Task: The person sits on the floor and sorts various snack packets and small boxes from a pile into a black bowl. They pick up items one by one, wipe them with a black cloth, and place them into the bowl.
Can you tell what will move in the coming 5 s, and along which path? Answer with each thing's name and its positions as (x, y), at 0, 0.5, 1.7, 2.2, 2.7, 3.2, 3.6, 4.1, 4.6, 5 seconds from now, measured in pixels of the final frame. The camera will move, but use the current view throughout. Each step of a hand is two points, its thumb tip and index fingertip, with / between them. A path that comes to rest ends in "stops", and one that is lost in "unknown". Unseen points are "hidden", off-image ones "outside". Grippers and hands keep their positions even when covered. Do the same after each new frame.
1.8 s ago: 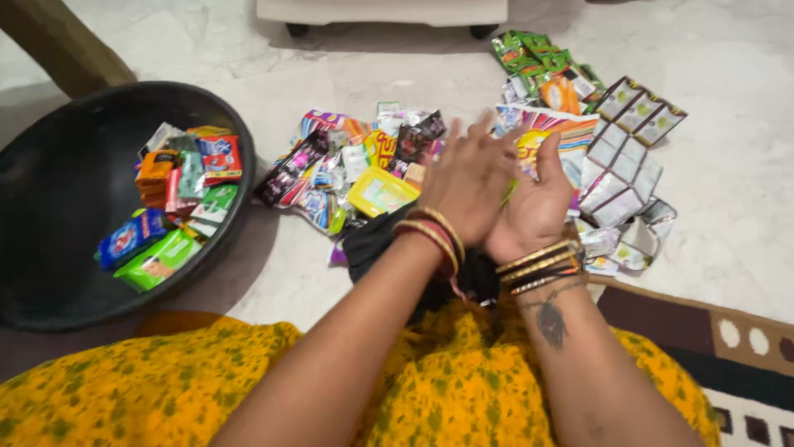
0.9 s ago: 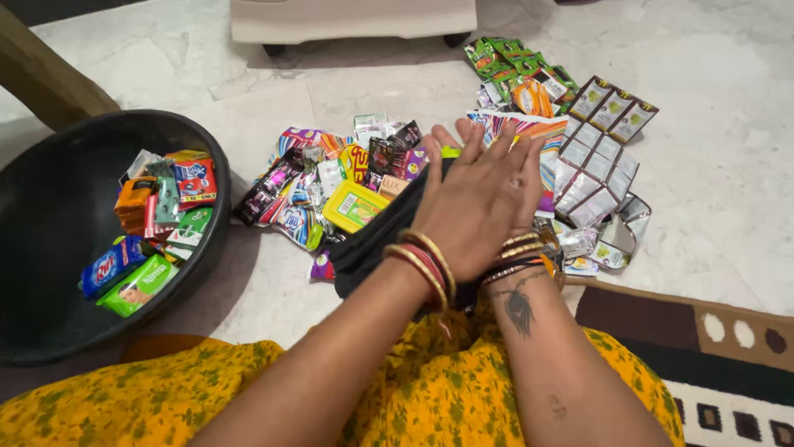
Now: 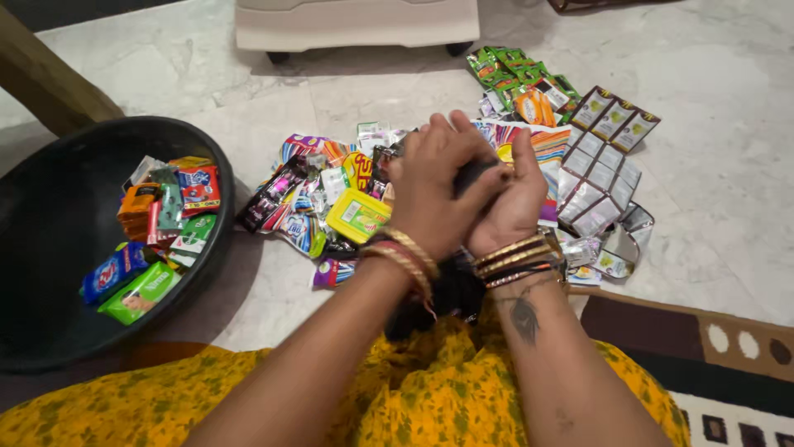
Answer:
black cloth: (444, 267) (428, 272) (426, 279) (430, 281) (409, 258) (416, 281) (406, 260) (405, 262) (406, 250) (374, 244)
small lime-green soap packet: hidden hidden (472, 162) (464, 164) (456, 166) (464, 182) (443, 154) (436, 160) (439, 160) (339, 185)
left hand: (492, 162)/(469, 148) (503, 164)/(501, 119) (465, 120)/(474, 108) (494, 154)/(500, 127) (407, 98)/(395, 111) (466, 152)/(456, 144) (420, 113)/(399, 109) (429, 131)/(411, 136) (398, 137)/(394, 130) (325, 215)/(324, 153)
right hand: (530, 129)/(466, 120) (546, 129)/(458, 121) (484, 142)/(437, 128) (503, 139)/(444, 123) (491, 149)/(438, 155) (474, 157)/(439, 151) (454, 148)/(440, 153) (430, 175)/(437, 155) (427, 175)/(438, 161) (347, 199)/(349, 181)

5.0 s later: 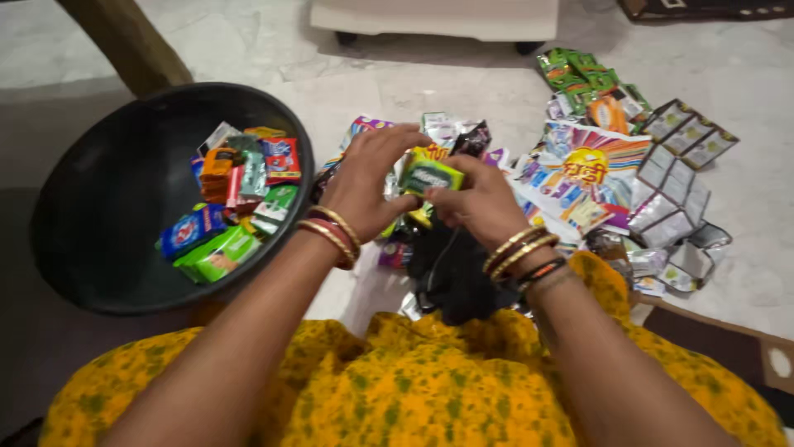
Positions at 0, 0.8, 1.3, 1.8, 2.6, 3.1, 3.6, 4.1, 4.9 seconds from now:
black cloth: (457, 267) (457, 267) (457, 267) (457, 267) (482, 261) (525, 267) (526, 273) (531, 282) (513, 244)
small lime-green soap packet: (431, 176) (191, 143) (209, 150) (227, 157) stops
small lime-green soap packet: (387, 230) (387, 230) (379, 219) (371, 209) (544, 184) (556, 179) (572, 173) (554, 180) (531, 189)
left hand: (414, 204)/(425, 143) (215, 148)/(181, 146) (258, 157)/(239, 144) (328, 180)/(320, 156) (456, 201)/(467, 175) (547, 178)/(561, 128) (545, 167)/(551, 131) (568, 180)/(570, 140) (514, 139)/(503, 152)
right hand: (432, 191)/(432, 173) (262, 212)/(265, 159) (344, 184)/(356, 156) (378, 221)/(389, 194) (559, 167)/(547, 164) (569, 164)/(529, 145) (621, 155)/(533, 140) (633, 154)/(545, 147) (543, 166)/(531, 153)

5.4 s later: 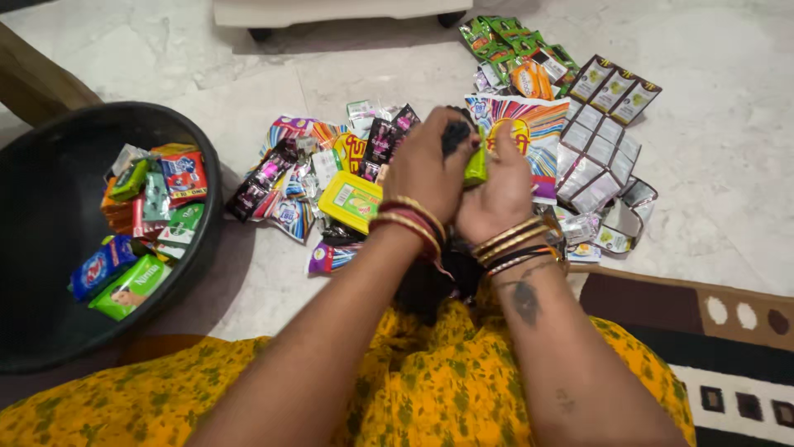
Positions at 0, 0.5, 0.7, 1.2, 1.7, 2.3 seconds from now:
black cloth: (437, 261) (430, 265) (423, 263) (414, 257) (393, 237) (393, 237)
small lime-green soap packet: (475, 159) (463, 169) (458, 173) (457, 168) (329, 149) (140, 204)
left hand: (473, 139)/(460, 124) (480, 124)/(472, 106) (456, 105)/(451, 108) (418, 136)/(409, 135) (338, 164)/(323, 126) (144, 214)/(109, 191)
right hand: (510, 117)/(447, 119) (515, 116)/(428, 110) (483, 123)/(416, 115) (474, 125)/(443, 144) (369, 158)/(355, 153) (172, 235)/(195, 197)

